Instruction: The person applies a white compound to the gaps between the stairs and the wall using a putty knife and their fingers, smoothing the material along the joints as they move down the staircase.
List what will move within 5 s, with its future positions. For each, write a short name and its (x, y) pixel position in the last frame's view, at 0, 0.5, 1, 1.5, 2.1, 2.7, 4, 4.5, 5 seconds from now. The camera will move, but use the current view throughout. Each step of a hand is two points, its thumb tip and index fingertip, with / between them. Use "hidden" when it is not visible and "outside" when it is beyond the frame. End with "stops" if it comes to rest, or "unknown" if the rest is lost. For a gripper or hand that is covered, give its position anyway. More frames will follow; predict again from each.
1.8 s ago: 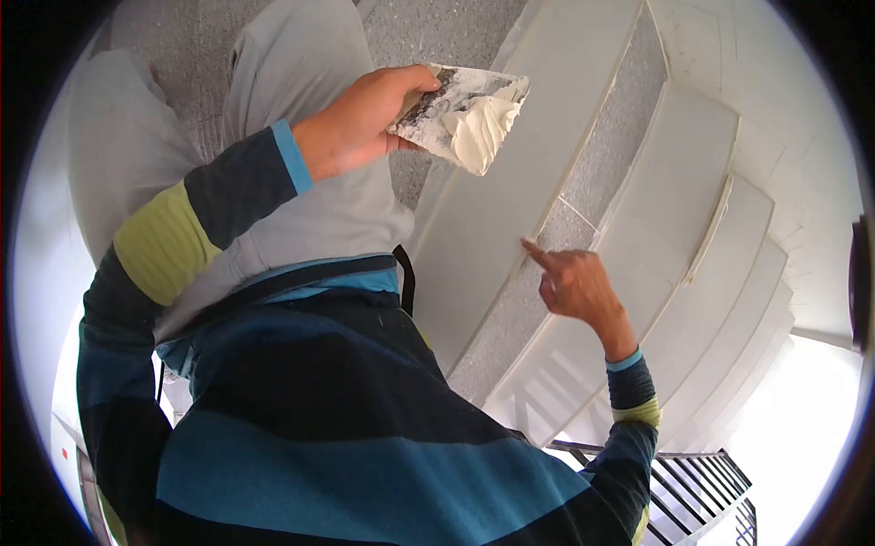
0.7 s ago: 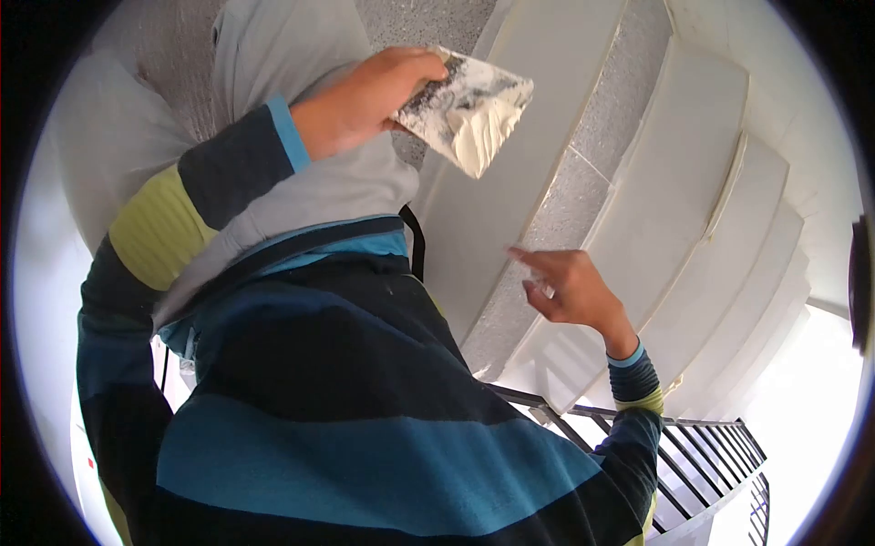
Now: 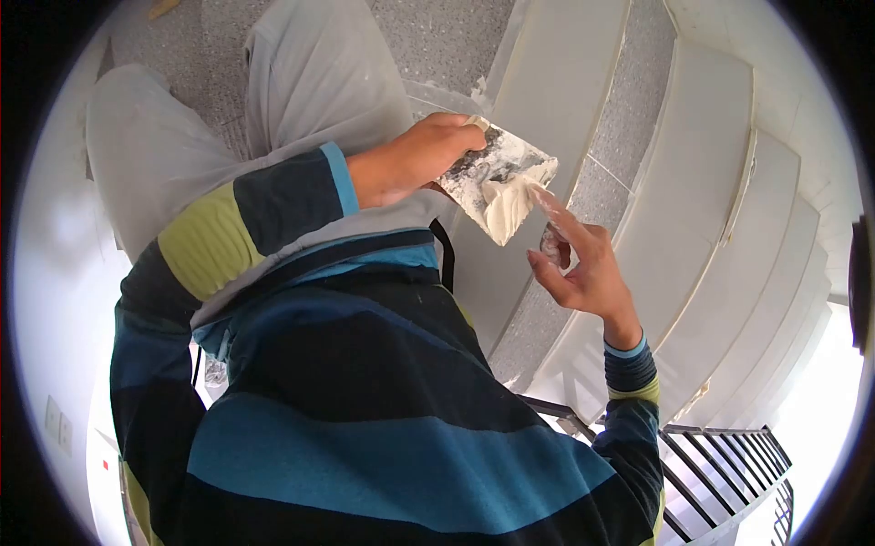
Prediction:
wide putty knife with white compound: (498, 177) (479, 123) (477, 124) (478, 123) (477, 121) (476, 121) (476, 119) (477, 122) (478, 127)
left hand: (487, 141)/(500, 148) (455, 90)/(473, 103) (453, 91)/(471, 102) (452, 90)/(471, 102) (452, 89)/(470, 101) (450, 87)/(469, 99) (448, 95)/(468, 108) stops
right hand: (539, 255)/(534, 186) (572, 285)/(550, 238) (579, 274)/(547, 248) (573, 278)/(545, 254) (562, 289)/(536, 251) (583, 262)/(553, 227) (559, 305)/(533, 278) (555, 309)/(527, 262) (568, 294)/(548, 260)

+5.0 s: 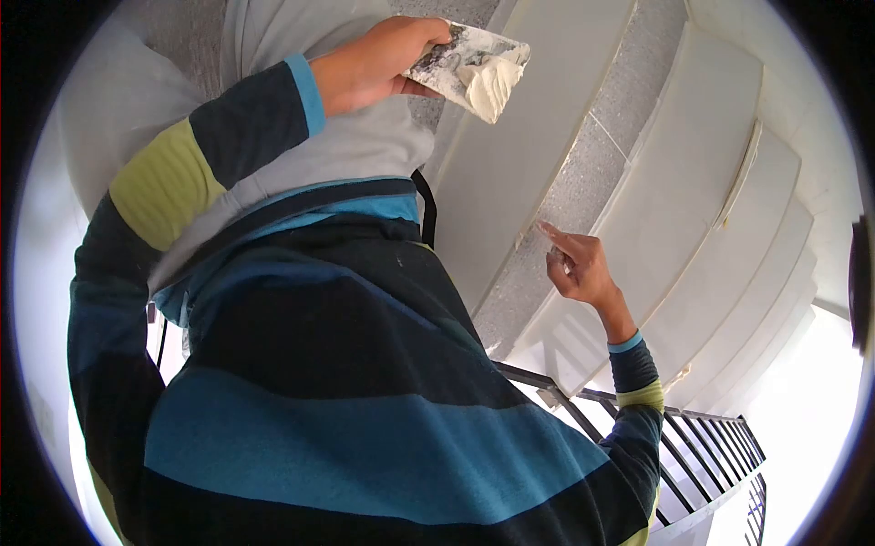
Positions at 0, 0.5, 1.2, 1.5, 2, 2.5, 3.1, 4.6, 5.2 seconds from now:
wide putty knife with white compound: (473, 70) (473, 72) (473, 72) (472, 71) (477, 109) (492, 139) (469, 67) stops
left hand: (450, 33)/(467, 49) (451, 34)/(467, 51) (447, 40)/(463, 54) (445, 39)/(462, 54) (466, 67)/(476, 73) (482, 96)/(493, 102) (445, 38)/(460, 51) stops
right hand: (558, 258)/(539, 219) (540, 262)/(519, 231) (547, 266)/(526, 234) (541, 265)/(518, 226) (552, 257)/(542, 214) (534, 230)/(547, 148) (540, 294)/(518, 235) (537, 272)/(510, 232) (555, 257)/(527, 219)

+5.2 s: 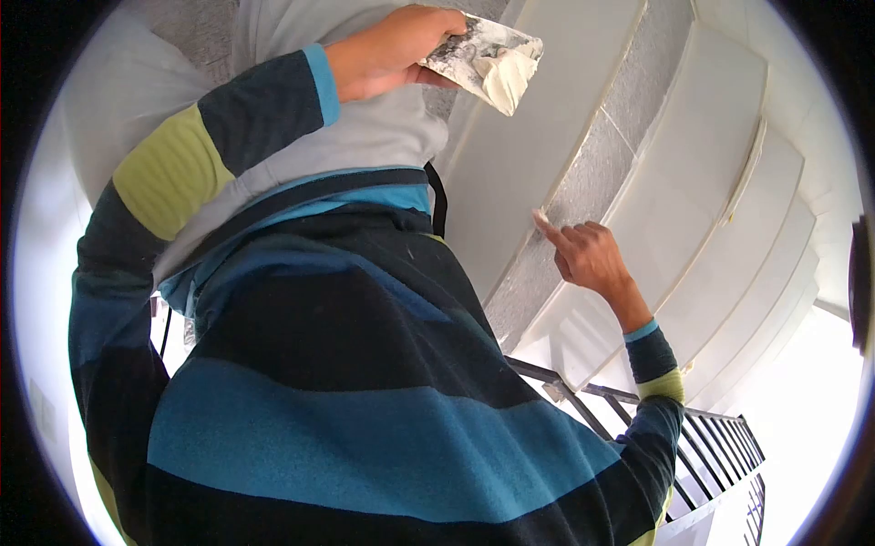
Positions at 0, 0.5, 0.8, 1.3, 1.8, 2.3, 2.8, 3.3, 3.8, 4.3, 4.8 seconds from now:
right hand: (566, 249)/(539, 210) (563, 248)/(538, 198) (545, 277)/(521, 231) (535, 286)/(510, 252) (544, 267)/(524, 225) (524, 311)/(495, 285) (536, 296)/(518, 266) (531, 289)/(507, 256) (535, 294)/(508, 250) (552, 253)/(531, 202) (567, 244)/(543, 198)

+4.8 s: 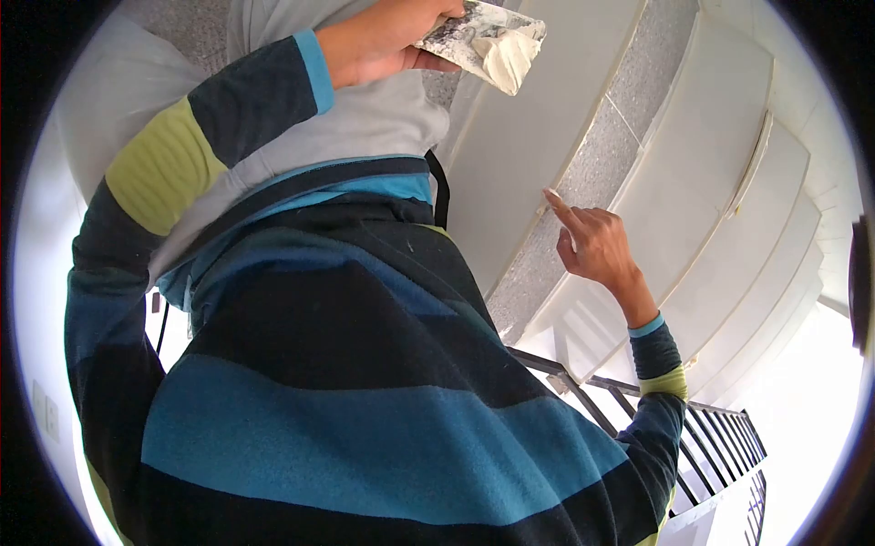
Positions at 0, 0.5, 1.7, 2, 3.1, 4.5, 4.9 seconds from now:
wide putty knife with white compound: (488, 45) (488, 45) (487, 46) (487, 45) (470, 46) stops
left hand: (458, 14)/(478, 29) (459, 13)/(480, 30) (458, 13)/(479, 28) (457, 11)/(480, 29) (446, 7)/(465, 15) (457, 3)/(473, 16) (455, 12)/(473, 26)
right hand: (572, 234)/(548, 187) (545, 276)/(515, 242) (545, 245)/(524, 225) (535, 245)/(510, 226) (643, 173)/(662, 149) (571, 244)/(550, 193) (573, 236)/(545, 195)

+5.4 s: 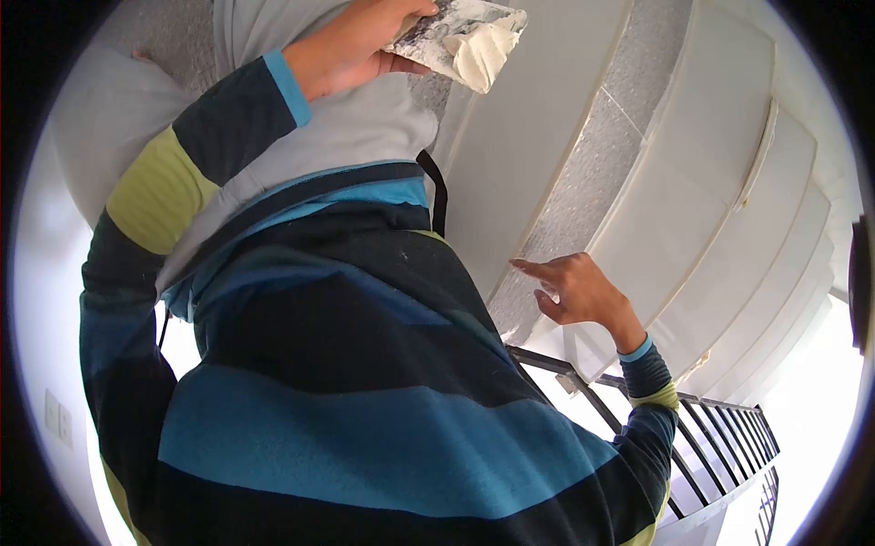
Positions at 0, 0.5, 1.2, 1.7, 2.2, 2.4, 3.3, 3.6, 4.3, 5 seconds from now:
wide putty knife with white compound: (462, 41) (460, 41) (453, 41) (450, 41) (448, 42) (448, 42) hidden hidden (720, 14) (656, 88)
left hand: (430, 10)/(453, 22) (429, 7)/(453, 20) (426, 6)/(452, 19) (424, 4)/(451, 18) (423, 2)/(448, 17) (413, 14)/(437, 19) unknown
right hand: (549, 289)/(517, 253) (550, 270)/(523, 241) (526, 308)/(501, 282) (531, 304)/(509, 285) (523, 301)/(495, 281) (520, 315)/(495, 291) (627, 149)/(657, 145) (625, 150)/(644, 156) (624, 141)/(631, 160) (647, 180)/(639, 194)

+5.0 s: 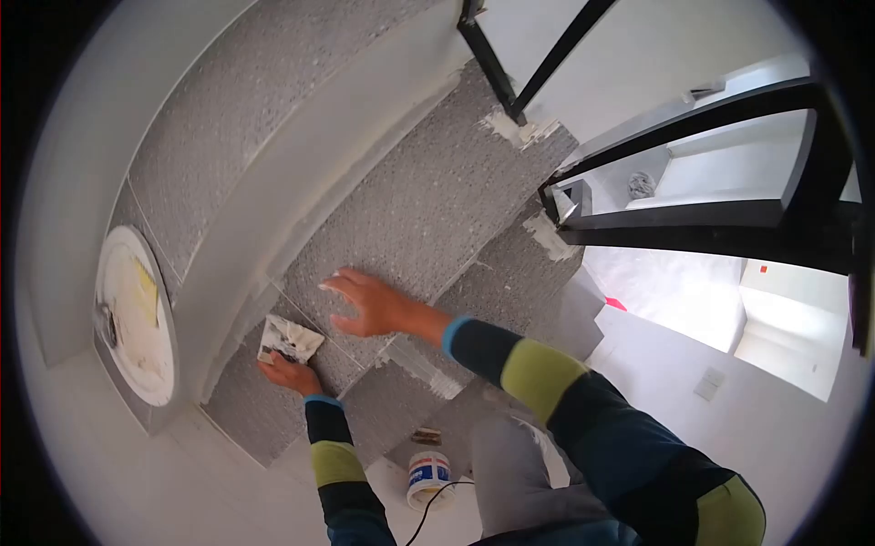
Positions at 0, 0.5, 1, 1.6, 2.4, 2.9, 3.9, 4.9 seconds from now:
wide putty knife with white compound: (290, 341) (296, 338) (291, 337) (306, 322) (451, 282) (424, 155) (410, 152) (410, 153)
left hand: (270, 348)/(268, 342) (275, 343)/(274, 339) (272, 344)/(265, 337) (290, 323)/(291, 307) (459, 254)/(465, 248) (422, 146)/(425, 131) (411, 141)/(413, 117) (415, 145)/(412, 119)
right hand: (340, 321)/(327, 283) (510, 331)/(507, 308) (530, 302)/(534, 282) (502, 308)/(507, 287) (489, 330)/(499, 296) (520, 268)/(542, 249) (454, 262)/(486, 247) (459, 265)/(481, 250)

